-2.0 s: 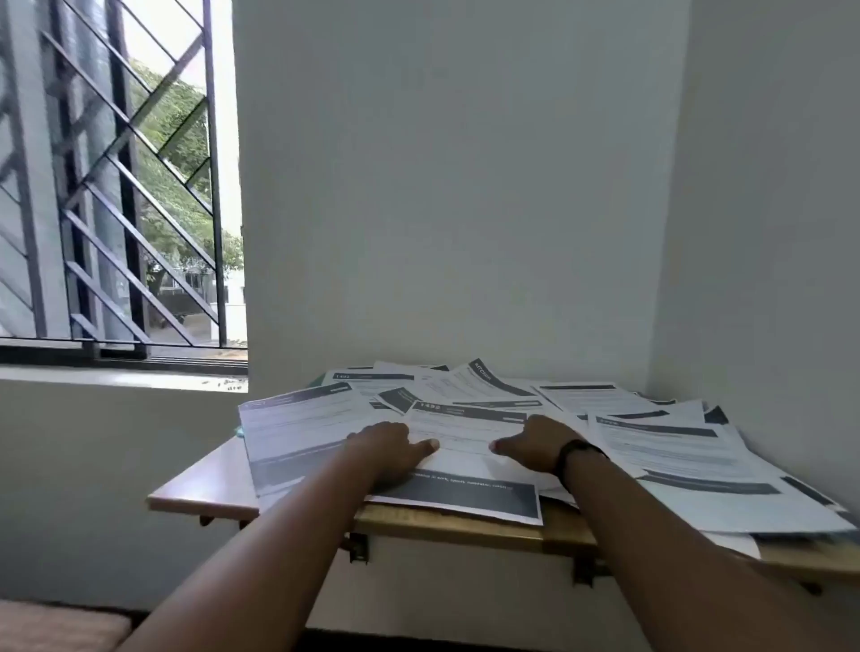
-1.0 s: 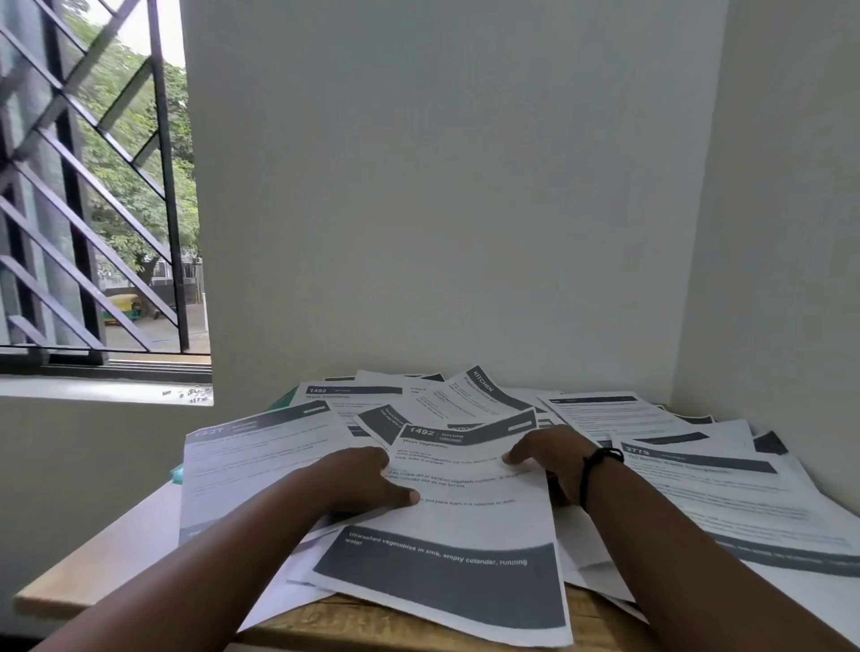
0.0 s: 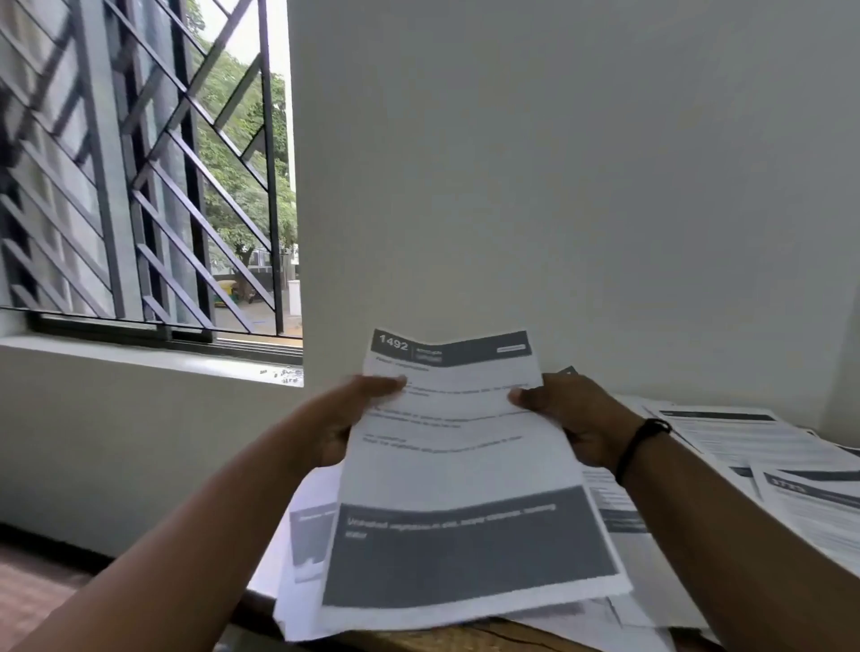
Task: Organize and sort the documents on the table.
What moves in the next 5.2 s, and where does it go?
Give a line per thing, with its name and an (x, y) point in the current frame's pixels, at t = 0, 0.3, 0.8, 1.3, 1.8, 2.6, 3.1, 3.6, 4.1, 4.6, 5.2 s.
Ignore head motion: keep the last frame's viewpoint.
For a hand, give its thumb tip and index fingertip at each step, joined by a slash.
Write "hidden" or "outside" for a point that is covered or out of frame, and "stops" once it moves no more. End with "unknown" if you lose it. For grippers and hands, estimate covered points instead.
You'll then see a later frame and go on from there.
1492 sheet with wide dark bands: (464, 470) (345, 472) (276, 491) (358, 450) (487, 462) hidden hidden hidden hidden hidden hidden
1327 sheet with wide dark bands: (312, 527) (312, 527) (406, 463) (530, 317) (708, 332) (504, 464) (501, 465) (497, 462) (503, 463) hidden hidden
3793 sheet with narrow dark bands: (632, 538) (632, 538) (632, 538) (632, 538) (632, 538) (632, 538) (676, 510) (679, 465) (727, 422) (552, 476) (484, 412)
left hand: (407, 387)/(413, 389) (297, 418)/(303, 413) (222, 443)/(226, 448) (304, 402)/(316, 405) (458, 412)/(454, 410) (451, 418)/(449, 409) (447, 420)/(446, 412) (444, 417)/(445, 408) (448, 415)/(448, 408) (471, 388)/(472, 407) (409, 390)/(414, 378)
right hand: (507, 392)/(504, 394) (460, 422)/(469, 442) (442, 460)/(457, 451) (615, 347)/(618, 343) (717, 396)/(704, 393) (638, 435)/(665, 452) (633, 481)/(695, 459) (716, 399)/(718, 411) (707, 412)/(709, 424) (575, 445)/(582, 433) (588, 451)/(586, 458)

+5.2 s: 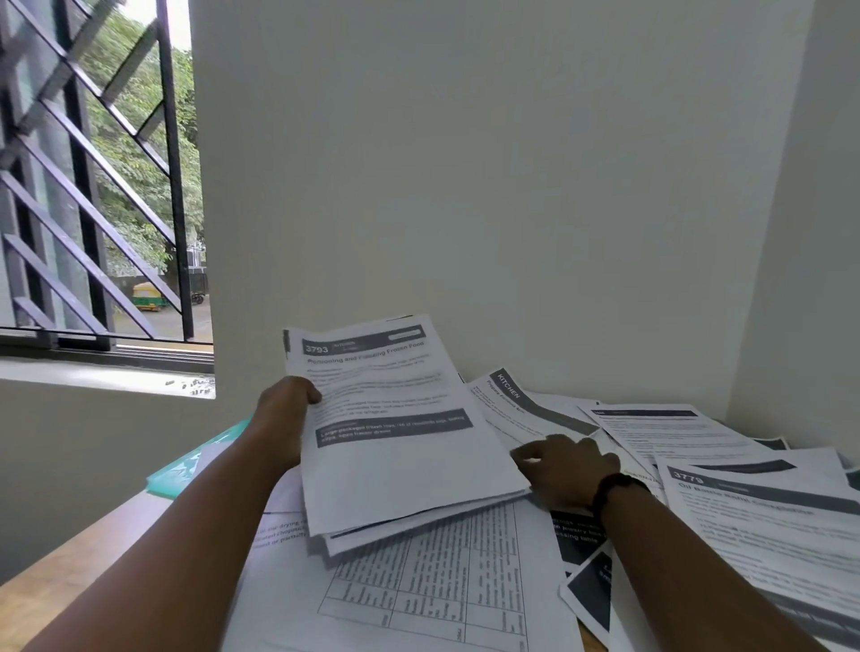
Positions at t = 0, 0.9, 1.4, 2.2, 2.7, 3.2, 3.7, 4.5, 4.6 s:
3793 sheet with narrow dark bands: (392, 423) (406, 489) (407, 491) (337, 506) (316, 537) hidden hidden hidden hidden
KITCHEN sheet with wide dark bands: (521, 417) (526, 436) (527, 437) (468, 468) (429, 480) (479, 484) stops
1492 sheet with narrow dark bands: (318, 396) (318, 396) (318, 396) (318, 396) (318, 396) (318, 396) (343, 436) (279, 341) (255, 324)
left hand: (318, 401)/(325, 387) (342, 449)/(347, 438) (344, 450)/(348, 439) (359, 397)/(365, 427) (368, 398)/(374, 396) (343, 392)/(342, 403) (309, 439)/(271, 422) (215, 387)/(187, 384) (215, 387)/(187, 387)
right hand: (511, 458)/(511, 464) (500, 475)/(577, 450) (550, 455)/(584, 430) (537, 424)/(545, 440) (496, 418)/(511, 426) (544, 458)/(544, 459) (535, 452)/(546, 455) stops

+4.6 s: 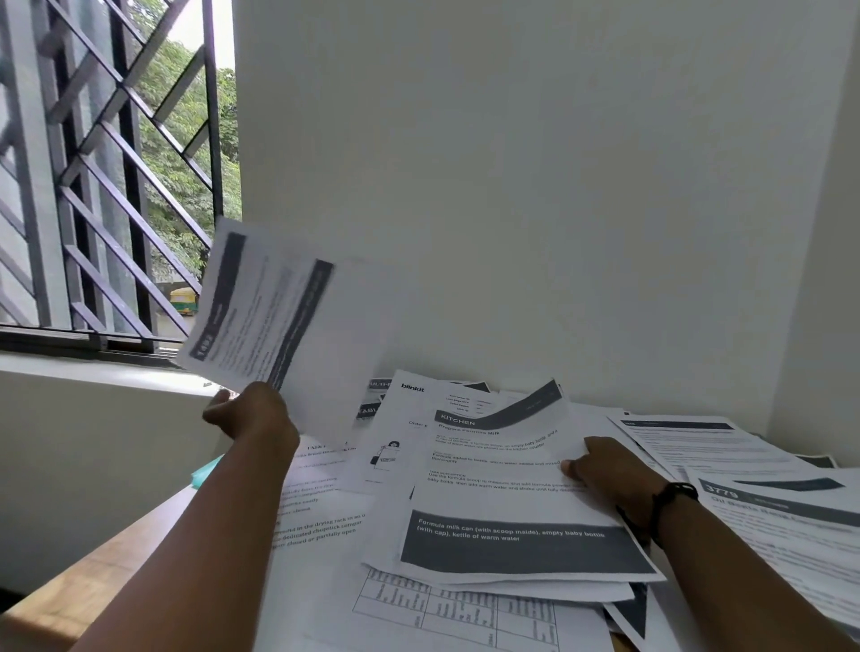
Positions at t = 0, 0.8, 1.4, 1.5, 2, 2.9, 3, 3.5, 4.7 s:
KITCHEN sheet with wide dark bands: (511, 484) (605, 524) hidden hidden hidden hidden hidden hidden hidden
1492 sheet with narrow dark bands: (293, 329) (487, 489) (490, 474) (493, 459) (506, 410) (616, 524) (613, 525) (615, 526) hidden
3779 sheet with narrow dark bands: (790, 538) (790, 538) (790, 538) (790, 538) (790, 538) outside outside outside (659, 558)
left hand: (255, 389)/(228, 389) (432, 460)/(420, 443) (427, 419)/(386, 381) (430, 410)/(395, 395) (457, 396)/(459, 374) (536, 496)/(540, 478) (536, 497)/(541, 477) (533, 494)/(538, 479) (517, 453)/(526, 470)
right hand: (565, 463)/(577, 467) (569, 461)/(570, 469) (546, 439)/(541, 426) (548, 426)/(542, 410) (642, 372)/(655, 396) outside outside outside (736, 527)/(772, 537)

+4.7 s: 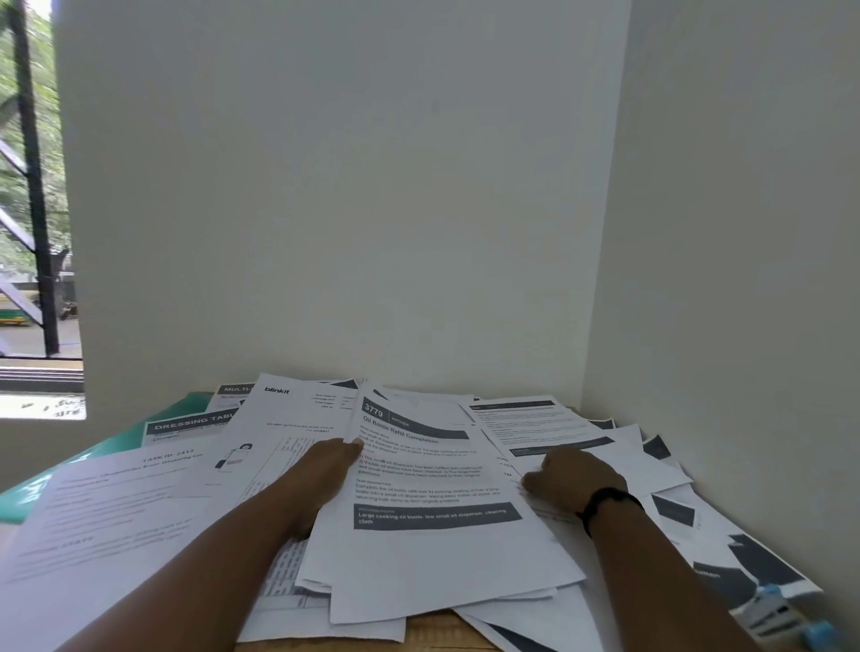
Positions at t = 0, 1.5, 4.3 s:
kitchen consumables sheet with narrow dark bands: (558, 437) (442, 434) outside
plain text sheet with headings: (107, 531) (107, 531) (81, 537)
left hand: (360, 439)/(370, 455) (372, 385)/(376, 379) outside
right hand: (530, 478)/(552, 481) (486, 407)/(495, 418) outside/(37, 613)

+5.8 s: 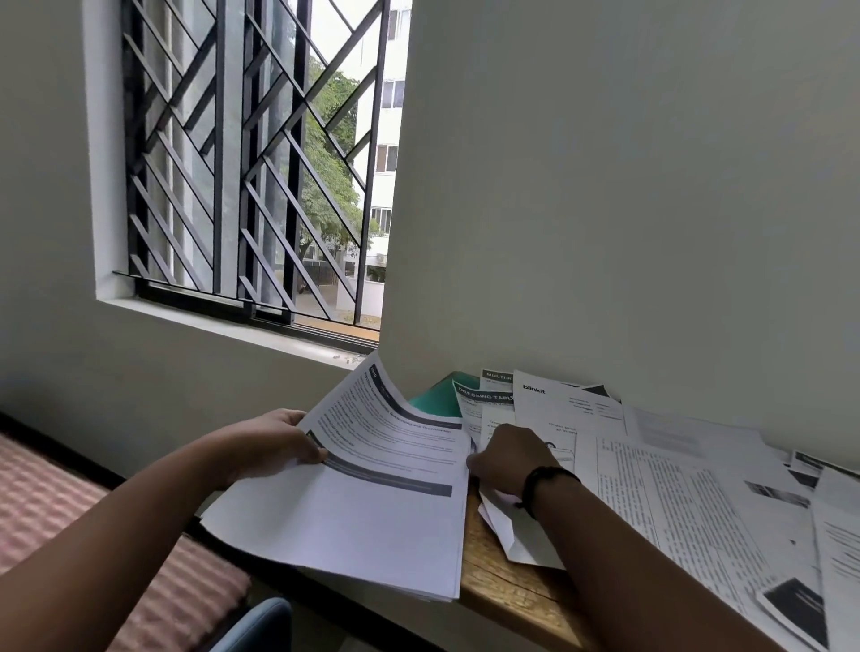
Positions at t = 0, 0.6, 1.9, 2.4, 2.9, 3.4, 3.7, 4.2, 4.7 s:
kitchen consumables sheet with narrow dark bands: (363, 481) (328, 484) (348, 485) (419, 474) (413, 472) (415, 478) (395, 459) stops
plain Task ID text sheet: (841, 551) (841, 551) (841, 551) (841, 551) (841, 551) (841, 551) (841, 551) outside outside
plain text sheet with headings: (517, 518) (524, 515) (512, 513) (554, 504) (546, 525) (544, 495) (527, 454) stops
blinkit sheet with bag drawing: (562, 417) (571, 414) (567, 418) (576, 405) (572, 408) (615, 417) (584, 420) stops
DRESSING TABLE sheet with dark header: (481, 406) (491, 421) (499, 402) (498, 399) (497, 397) (490, 408) (483, 404) stops
left hand: (316, 463)/(336, 444) (295, 467)/(312, 430) (314, 459)/(333, 438) (386, 455)/(386, 424) (395, 459)/(394, 409) (497, 434)/(473, 401) (758, 475)/(714, 473) outside/(823, 531) outside/(815, 502)
right hand: (477, 460)/(487, 467) (494, 444)/(493, 417) (501, 436)/(507, 441) (546, 417)/(548, 440) (514, 426)/(530, 446) (549, 395)/(547, 411) (835, 516)/(853, 523) outside outside

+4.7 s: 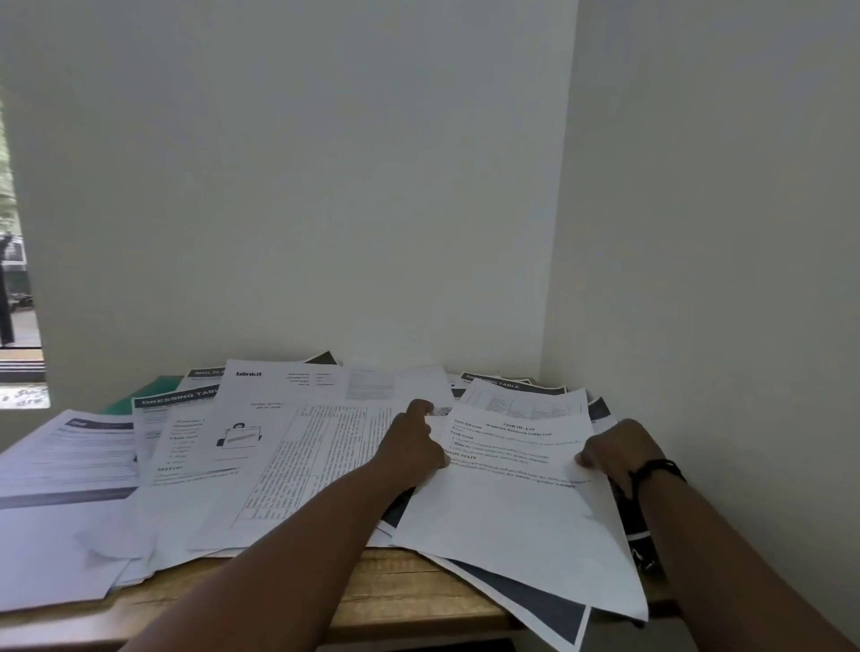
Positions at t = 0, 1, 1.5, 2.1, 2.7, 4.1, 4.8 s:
plain Task ID text sheet: (517, 500) (356, 399) (358, 404) (335, 373) (370, 429) (334, 307) (305, 294)
sheet with small printed table: (527, 403) (534, 436) (533, 434) (529, 427) (458, 327) (241, 340) (187, 330)
left hand: (453, 459)/(434, 410) (305, 379)/(306, 373) (303, 387)/(308, 380) (276, 372)/(278, 362) (317, 400)/(321, 402) (188, 356)/(174, 357) (141, 357)/(124, 365)
right hand: (584, 462)/(598, 459) (500, 465)/(534, 452) (478, 469)/(483, 451) (466, 468)/(477, 454) (457, 384)/(439, 367) (343, 452)/(381, 427) (361, 449)/(396, 424)

